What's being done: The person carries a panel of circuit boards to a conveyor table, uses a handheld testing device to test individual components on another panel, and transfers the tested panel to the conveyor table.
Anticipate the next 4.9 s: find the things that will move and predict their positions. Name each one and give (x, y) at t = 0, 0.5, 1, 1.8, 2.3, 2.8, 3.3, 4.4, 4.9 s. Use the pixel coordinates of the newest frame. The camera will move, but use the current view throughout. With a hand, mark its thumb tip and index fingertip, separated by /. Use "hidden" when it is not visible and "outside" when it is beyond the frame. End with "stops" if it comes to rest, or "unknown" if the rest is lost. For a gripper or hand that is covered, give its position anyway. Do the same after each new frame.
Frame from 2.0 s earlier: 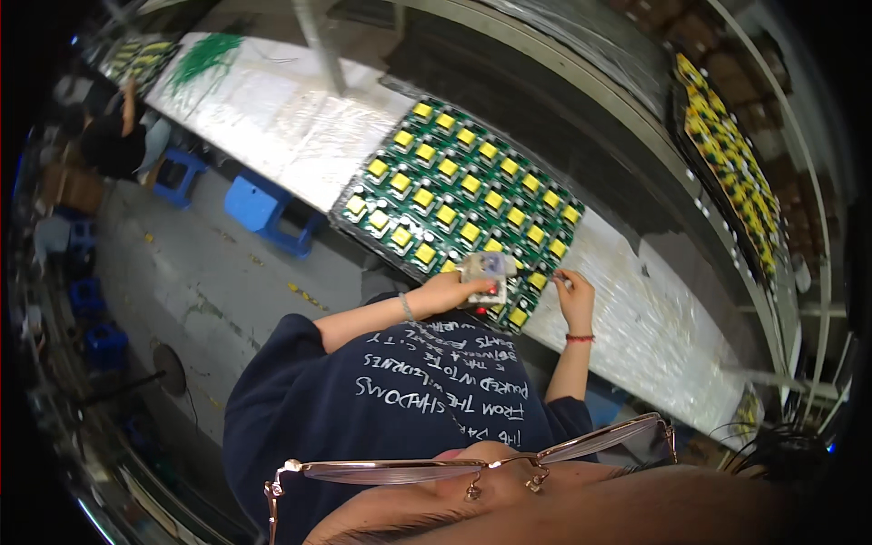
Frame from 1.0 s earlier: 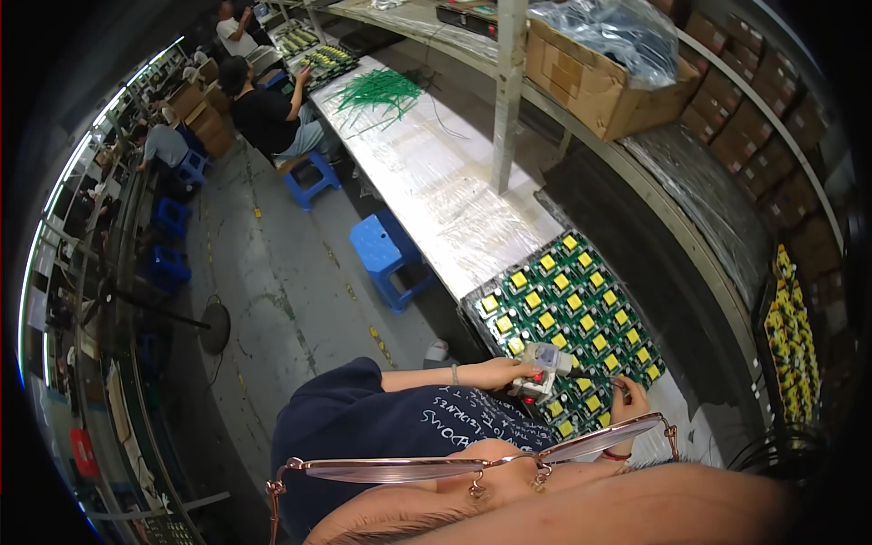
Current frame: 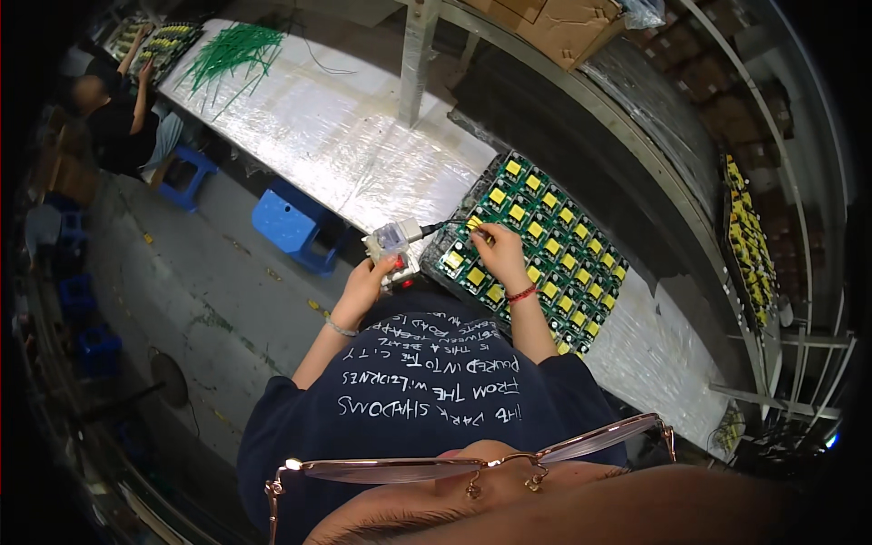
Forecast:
white handheld tester with red button and probe lead: (392, 249) (405, 251) (405, 257) (421, 272) (430, 281) (429, 279) (434, 291) (457, 288) (457, 284)
left hand: (394, 255)/(394, 263) (406, 255)/(399, 264) (408, 264)/(401, 270) (421, 275)/(418, 282) (431, 284)/(426, 292) (430, 280)/(424, 291) (440, 295)/(427, 303) (459, 291)/(451, 299) (460, 290)/(447, 297)
right hand: (475, 237)/(479, 231) (479, 247)/(482, 241) (477, 253)/(481, 246) (499, 258)/(501, 252) (503, 277)/(507, 271) (502, 273)/(505, 267) (503, 288)/(509, 281) (527, 289)/(530, 283) (524, 290)/(527, 283)

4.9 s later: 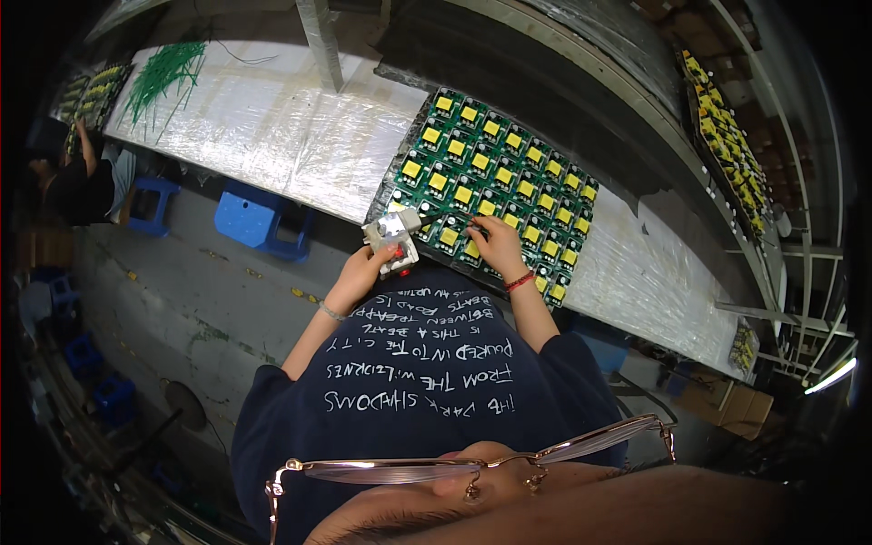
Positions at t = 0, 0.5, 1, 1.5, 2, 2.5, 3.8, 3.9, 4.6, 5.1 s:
white handheld tester with red button and probe lead: (392, 238) (395, 237) (418, 240) (426, 245) (430, 244) (461, 248) (471, 259) (475, 258) (500, 262) (499, 268)
left hand: (393, 244)/(389, 255) (394, 244)/(389, 252) (423, 247)/(408, 251) (427, 250)/(420, 256) (432, 251)/(427, 258) (464, 257)/(448, 263) (476, 267)/(464, 272) (480, 265)/(469, 270) (505, 269)/(493, 273) (504, 275)/(489, 280)
right hand: (470, 231)/(474, 222) (470, 231)/(475, 222) (497, 239)/(500, 232) (501, 240)/(504, 233) (506, 241)/(508, 235) (530, 250)/(532, 244) (533, 258)/(534, 252) (538, 257)/(538, 250) (558, 264)/(557, 261) (556, 271)/(556, 264)

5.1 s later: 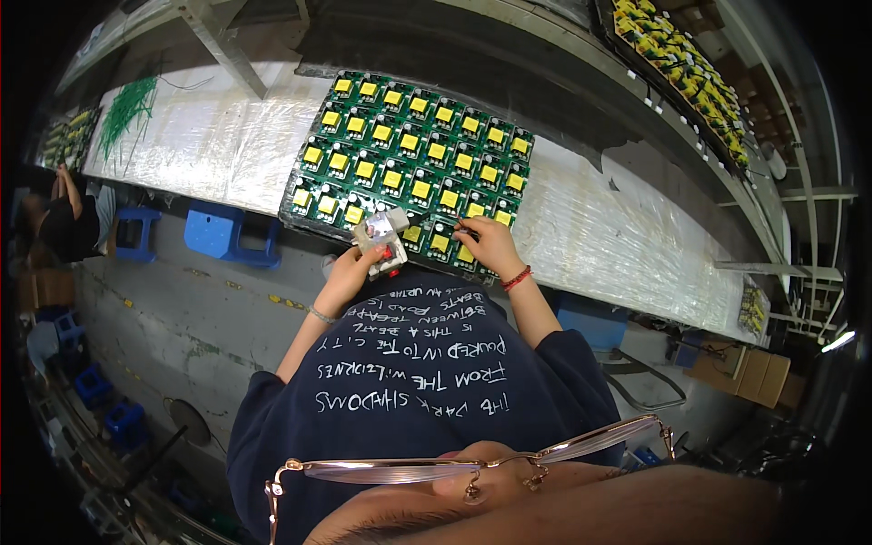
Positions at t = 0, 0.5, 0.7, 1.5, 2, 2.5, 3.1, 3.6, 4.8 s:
white handheld tester with red button and probe lead: (381, 240) (398, 239) (405, 238) (407, 236) (427, 238) (427, 241) (429, 242) (422, 243) (416, 291)
left hand: (382, 246)/(379, 255) (398, 242)/(395, 249) (411, 244)/(398, 254) (418, 243)/(408, 252) (444, 245)/(428, 246) (446, 249)/(429, 250) (452, 256)/(432, 254) (447, 251)/(429, 252) (438, 349)/(427, 338)
right hand: (458, 235)/(460, 228) (483, 230)/(485, 223) (490, 238)/(492, 231) (502, 236)/(503, 228) (521, 248)/(522, 240) (519, 252)/(520, 243) (520, 260)/(521, 250) (521, 253)/(522, 245) (518, 324)/(526, 319)

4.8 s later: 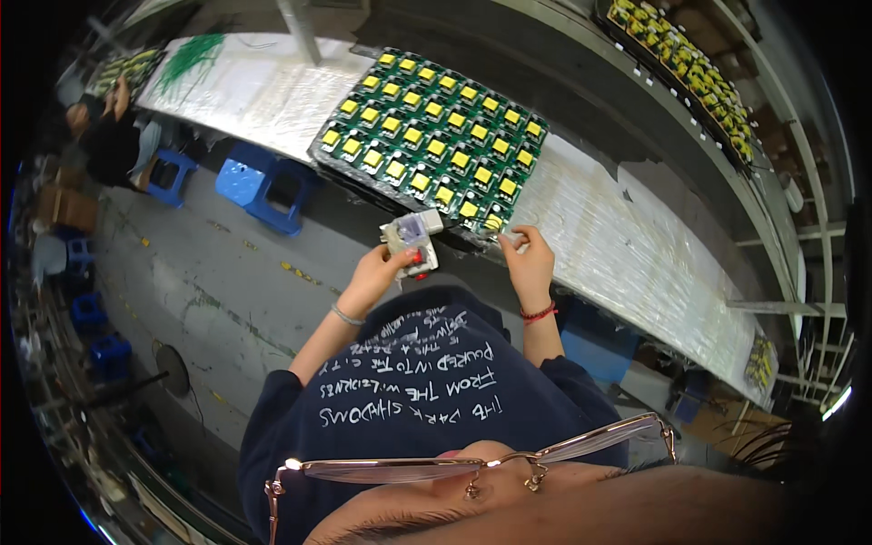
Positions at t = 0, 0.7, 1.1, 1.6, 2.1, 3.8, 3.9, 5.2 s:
white handheld tester with red button and probe lead: (411, 241) (524, 287) (583, 260) (597, 229) (585, 224) stops
left hand: (411, 251)/(405, 252) (553, 328)/(536, 318) (590, 303)/(575, 307) (453, 350)/(454, 346) (393, 336)/(399, 335) (312, 111)/(309, 115) (313, 110)/(309, 113) (308, 115)/(310, 121)
right hand: (497, 243)/(506, 242) (561, 332)/(547, 316) (618, 281)/(605, 284) (598, 248)/(621, 246) (530, 272)/(541, 262) (499, 209)/(501, 211) stops

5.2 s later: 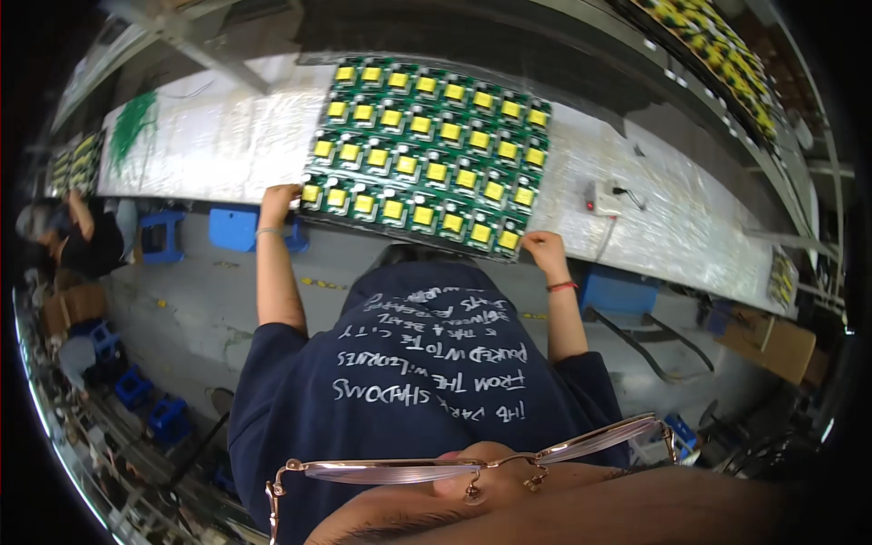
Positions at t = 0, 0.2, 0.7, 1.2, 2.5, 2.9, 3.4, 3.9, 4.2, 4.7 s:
tray panel of green circuit boards with yellow components: (426, 150) (426, 150) (426, 150) (432, 150) (435, 154) (435, 150) (433, 151) (436, 151) (388, 123) (350, 101)
left hand: (296, 186)/(301, 188) (304, 184)/(307, 186) (288, 177)/(301, 181) (299, 196)/(297, 194) (300, 157)/(321, 162) (306, 142)/(324, 148) (308, 136)/(321, 147) (309, 138)/(321, 145) (213, 103)/(229, 105) (204, 81)/(217, 81)
right hand: (522, 240)/(523, 240) (529, 245)/(531, 245) (538, 233)/(536, 234) (552, 157)/(543, 154) (564, 142)/(536, 135) (558, 127)/(538, 122) (551, 116)/(533, 114) (547, 107)/(540, 105) (509, 24)/(502, 25) (421, 3)/(425, 6)

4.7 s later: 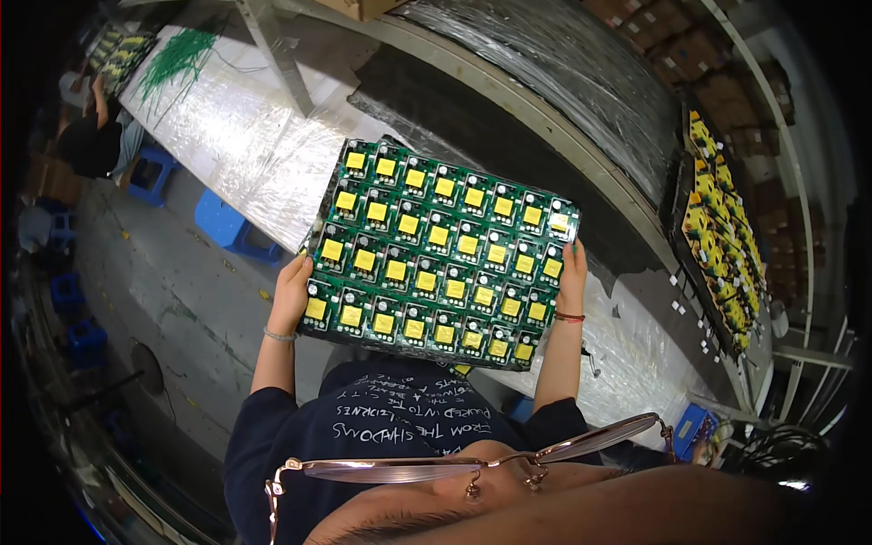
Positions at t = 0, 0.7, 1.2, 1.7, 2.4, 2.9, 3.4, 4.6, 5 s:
tray panel of green circuit boards with yellow components: (439, 255) (357, 261) (327, 294) (339, 382) (450, 384) (430, 354) (415, 342) (419, 250) (419, 252)
left hand: (309, 258)/(324, 256) (251, 263)/(264, 266) (231, 293)/(244, 294) (243, 376)/(254, 380) (345, 389)/(358, 384) (325, 362)/(338, 361) (315, 358)/(327, 354) (332, 230)/(334, 237) (324, 235)/(327, 238)
right hand: (568, 243)/(564, 233) (491, 250)/(493, 240) (457, 282)/(461, 271) (461, 371)/(465, 354) (565, 357)/(566, 343) (545, 321)/(547, 307) (521, 310)/(522, 298) (518, 269)/(529, 269) (517, 267)/(526, 269)

